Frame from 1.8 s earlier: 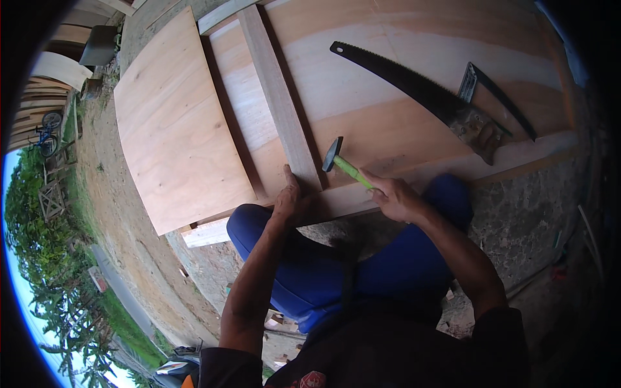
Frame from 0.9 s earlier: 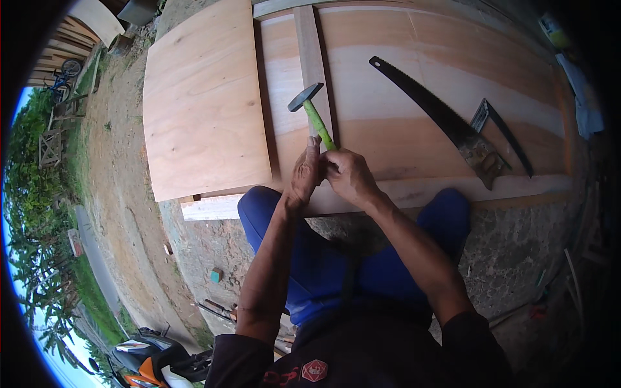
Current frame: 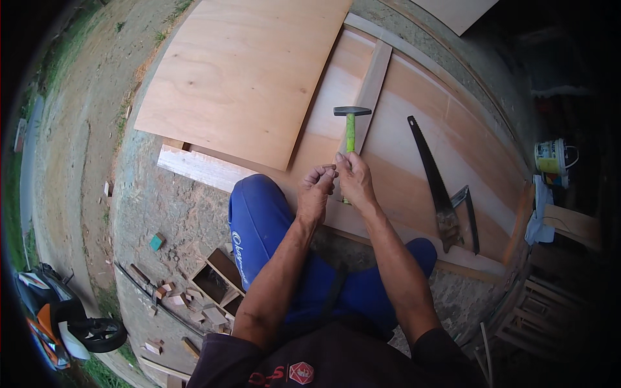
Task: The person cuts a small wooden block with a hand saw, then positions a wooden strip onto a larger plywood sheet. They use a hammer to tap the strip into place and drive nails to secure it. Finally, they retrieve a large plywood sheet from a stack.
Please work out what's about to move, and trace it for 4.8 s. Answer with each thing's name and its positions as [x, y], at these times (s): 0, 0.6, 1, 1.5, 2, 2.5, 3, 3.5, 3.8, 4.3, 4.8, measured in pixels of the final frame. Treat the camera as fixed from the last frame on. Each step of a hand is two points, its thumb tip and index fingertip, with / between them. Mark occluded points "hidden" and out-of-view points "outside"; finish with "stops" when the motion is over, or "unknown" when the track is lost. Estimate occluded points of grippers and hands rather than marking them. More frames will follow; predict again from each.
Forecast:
hammer with green handle: [350, 136] [343, 141] [340, 145] [328, 148] [328, 171] [326, 169] [332, 168] [332, 128] [339, 122] [331, 147] [335, 176]
small metal nail: hidden hidden [322, 171] [320, 179] [319, 184] [321, 185] [323, 185] [324, 186] [321, 187] [321, 187] hidden
left hand: [329, 169]/[332, 167] [312, 162]/[317, 157] [306, 166]/[311, 162] [311, 180]/[313, 181] [319, 187]/[320, 189] [322, 188]/[321, 188] [331, 195]/[326, 188] [331, 195]/[326, 188] [274, 149]/[260, 138] [238, 144]/[230, 134] [239, 145]/[232, 135]
right hand: [335, 157]/[338, 166] [332, 180]/[336, 170] [332, 176]/[334, 177] [336, 171]/[338, 146] [359, 182]/[342, 166] [353, 173]/[339, 161] [358, 174]/[342, 161] [356, 161]/[342, 147] [359, 163]/[347, 147] [358, 155]/[343, 135] [362, 171]/[348, 152]

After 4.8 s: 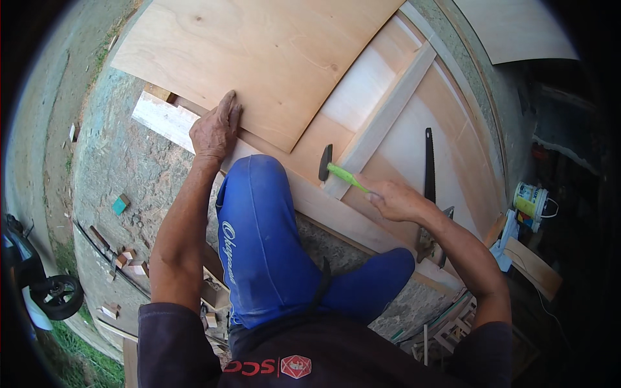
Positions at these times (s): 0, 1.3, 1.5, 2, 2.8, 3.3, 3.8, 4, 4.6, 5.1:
hammer with green handle: [343, 175] [348, 156] [337, 188] [378, 239] [388, 275] [420, 352] [479, 304] [508, 272] hidden hidden
right hand: [375, 178]/[365, 153] [364, 200]/[356, 174] [361, 210]/[351, 184] [396, 274]/[394, 253] [385, 297]/[384, 283] [410, 365]/[408, 356] [445, 340]/[440, 337] [504, 283]/[496, 284] unknown

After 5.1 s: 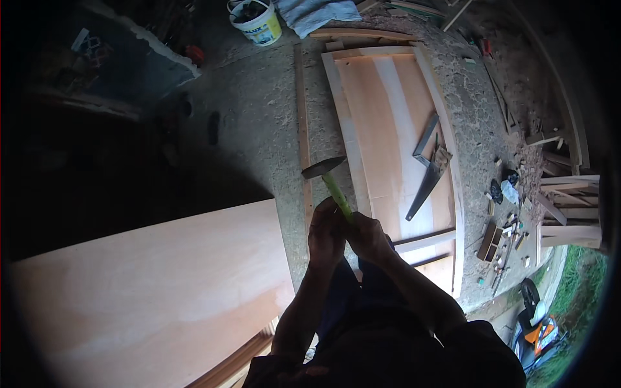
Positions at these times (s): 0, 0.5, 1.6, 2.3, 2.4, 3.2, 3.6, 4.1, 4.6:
hammer with green handle: [335, 191] [395, 239] [399, 263] [389, 247] [391, 242] [391, 240] [394, 238] [396, 245] [389, 250]
left hand: [330, 215]/[334, 200] [363, 240]/[369, 242] [375, 243]/[372, 242] [374, 248]/[371, 246] [374, 247]/[372, 246] [374, 247]/[371, 248] [374, 248]/[371, 250] [374, 253]/[375, 248] [373, 223]/[372, 223]
right hand: [345, 227]/[348, 225] [376, 258]/[370, 258] [387, 269]/[387, 268] [391, 258]/[391, 245] [392, 256]/[392, 243] [394, 251]/[392, 238] [393, 253]/[391, 241] [395, 256]/[398, 243] [394, 257]/[395, 246]

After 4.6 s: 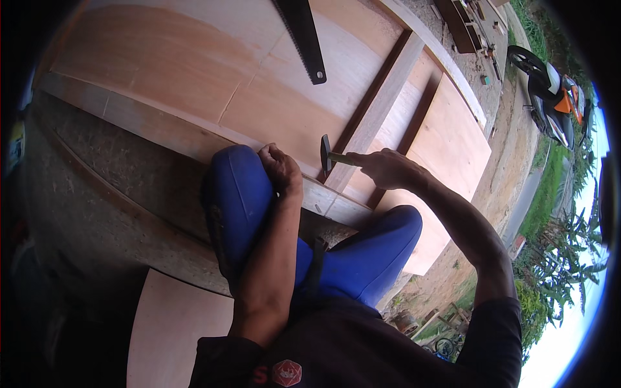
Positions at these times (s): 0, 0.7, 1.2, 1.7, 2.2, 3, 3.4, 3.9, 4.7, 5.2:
hammer with green handle: [343, 158] [354, 113] [342, 172] [376, 108] [351, 135] [365, 152] [381, 163] [373, 202] [367, 204] [367, 198]
small metal nail: hidden hidden hidden hidden hidden [346, 171] [362, 187] [351, 184] [335, 179] [329, 174]
left hand: [271, 145]/[274, 145] [274, 145]/[276, 145] [276, 144]/[278, 146] [275, 145]/[277, 147] [276, 144]/[278, 145] [336, 158]/[343, 154] [357, 183]/[350, 184] [338, 179]/[331, 175] [330, 179]/[323, 173] [324, 173]/[320, 174]
right hand: [366, 161]/[348, 141] [375, 140]/[368, 113] [363, 168]/[351, 144] [366, 156]/[362, 128] [367, 159]/[365, 131] [343, 176]/[343, 176] [366, 189]/[366, 190] [365, 217]/[369, 204] [359, 226]/[364, 210] [355, 230]/[373, 205]

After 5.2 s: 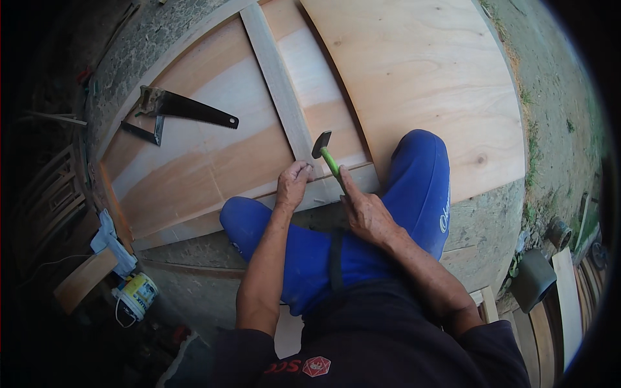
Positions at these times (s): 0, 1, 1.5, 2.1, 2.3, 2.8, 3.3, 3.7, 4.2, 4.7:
hammer with green handle: [333, 166] [329, 168] [330, 157] [332, 160] [340, 104] [328, 128] [328, 146] [326, 163] [367, 78] [333, 135]
left hand: [310, 167]/[313, 169] [321, 167]/[322, 165] [322, 163]/[318, 165] [324, 162]/[320, 165] [323, 163]/[320, 166] [312, 160]/[307, 163] stops
right hand: [348, 202]/[347, 166] [352, 197]/[341, 164] [350, 181]/[340, 150] [350, 169]/[336, 143] [352, 152]/[344, 124] [349, 153]/[338, 124] [350, 165]/[335, 136] [347, 170]/[328, 146] [357, 155]/[350, 119] [360, 160]/[349, 128]

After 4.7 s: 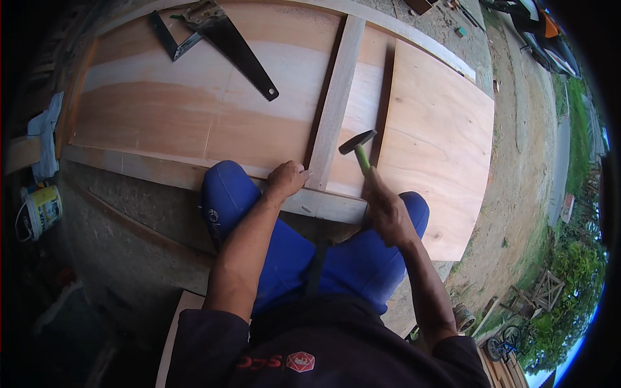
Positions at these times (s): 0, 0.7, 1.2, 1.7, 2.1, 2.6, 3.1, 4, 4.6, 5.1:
hammer with green handle: [365, 164] [399, 144] [336, 197] [363, 183] [415, 205] [393, 203] [390, 168] [340, 126] [440, 264] hidden
left hand: [314, 172]/[300, 180] [314, 172]/[301, 179] [314, 173]/[304, 178] [310, 160]/[309, 160] [286, 150]/[286, 141] [382, 5]/[371, 15] [302, 170]/[267, 143] [306, 184]/[275, 157] [191, 341]/[200, 339] [83, 160]/[102, 159]
right hand: [375, 196]/[380, 167] [368, 201]/[381, 168] [350, 225]/[348, 193] [364, 220]/[378, 189] [400, 226]/[413, 207] [376, 226]/[392, 205] [383, 200]/[392, 176] [348, 152]/[351, 133] [434, 291]/[432, 296] [458, 222]/[456, 231]

